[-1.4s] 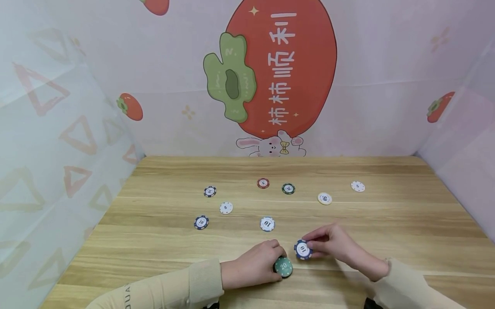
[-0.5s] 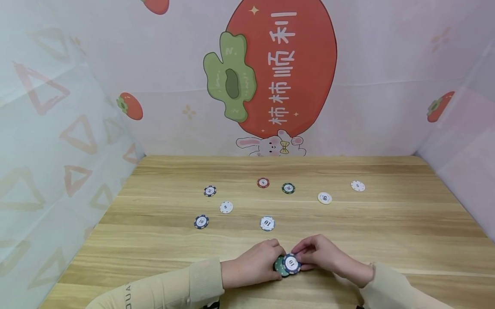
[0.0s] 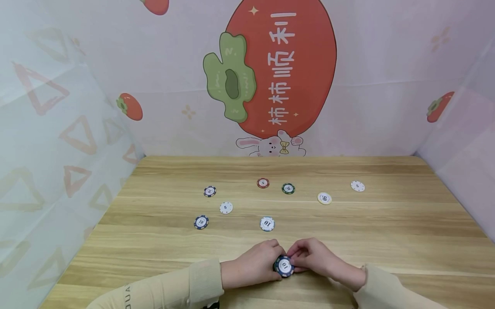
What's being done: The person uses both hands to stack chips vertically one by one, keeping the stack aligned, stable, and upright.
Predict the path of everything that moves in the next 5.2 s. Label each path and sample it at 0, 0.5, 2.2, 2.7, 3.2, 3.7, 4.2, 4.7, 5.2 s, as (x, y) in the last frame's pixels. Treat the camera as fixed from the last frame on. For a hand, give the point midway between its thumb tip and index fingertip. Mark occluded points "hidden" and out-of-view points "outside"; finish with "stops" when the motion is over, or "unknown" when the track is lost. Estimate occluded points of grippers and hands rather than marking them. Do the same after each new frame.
right hand: (285, 261) (284, 262) (323, 204) (335, 192) (344, 187) (348, 188) stops

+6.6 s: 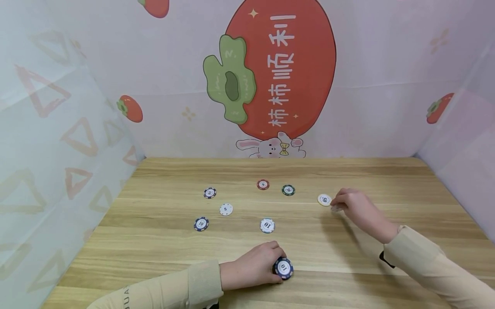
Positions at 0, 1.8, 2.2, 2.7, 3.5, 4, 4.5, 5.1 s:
white 5 poker chip: (337, 208) (314, 226) (308, 231) (302, 243) (295, 257) (291, 263) (287, 267) (284, 267)
right hand: (333, 206) (312, 223) (306, 228) (300, 238) (292, 253) (289, 259) (285, 261) (284, 262)

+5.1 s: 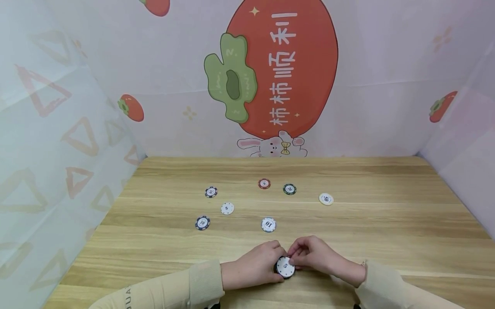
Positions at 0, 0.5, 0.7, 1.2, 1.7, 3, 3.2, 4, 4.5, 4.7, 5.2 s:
white and yellow 50 poker chip: (326, 198) (326, 198) (326, 198) (326, 198) (326, 198) hidden hidden (325, 202) (327, 205) (328, 206) (327, 211)
right hand: (285, 261) (285, 261) (285, 261) (286, 257) (292, 239) (313, 205) (316, 203) (323, 203) (322, 204) (322, 206) (322, 211)

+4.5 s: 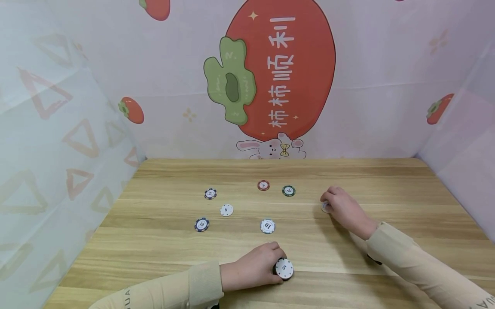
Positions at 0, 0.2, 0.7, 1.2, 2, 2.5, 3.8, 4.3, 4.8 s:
white and yellow 50 poker chip: (326, 206) (326, 207) (325, 212) (321, 221) (314, 232) (305, 239) (293, 263) (286, 268) (284, 268)
right hand: (321, 206) (320, 207) (320, 212) (314, 221) (307, 227) (301, 234) (290, 259) (285, 263) (283, 264)

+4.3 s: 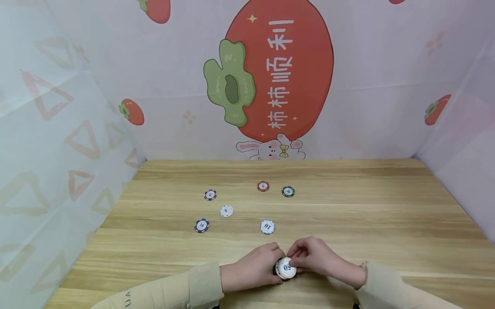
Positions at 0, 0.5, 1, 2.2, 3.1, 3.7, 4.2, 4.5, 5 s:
white and blue 10 poker chip: (267, 227) (267, 227) (267, 227) (267, 227) (268, 227) (265, 230) (267, 234) (269, 240) (272, 251)
left hand: (280, 275) (281, 275) (280, 275) (267, 232) (266, 228) (265, 230) (265, 235) (267, 240) (271, 249)
right hand: (285, 263) (283, 264) (283, 270) (279, 276) stops

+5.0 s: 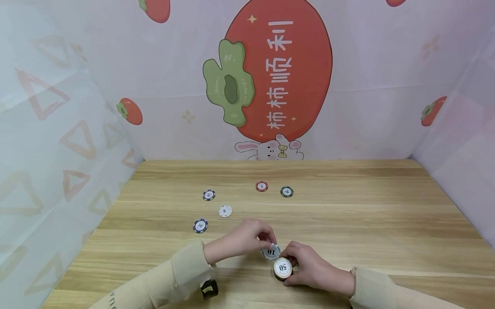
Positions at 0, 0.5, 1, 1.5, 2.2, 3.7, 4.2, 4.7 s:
white and blue 10 poker chip: (271, 251) (275, 261) (279, 263) (281, 264) stops
left hand: (270, 249) (270, 256) (273, 260) (275, 261) (276, 261) (287, 193) (289, 194) (285, 197)

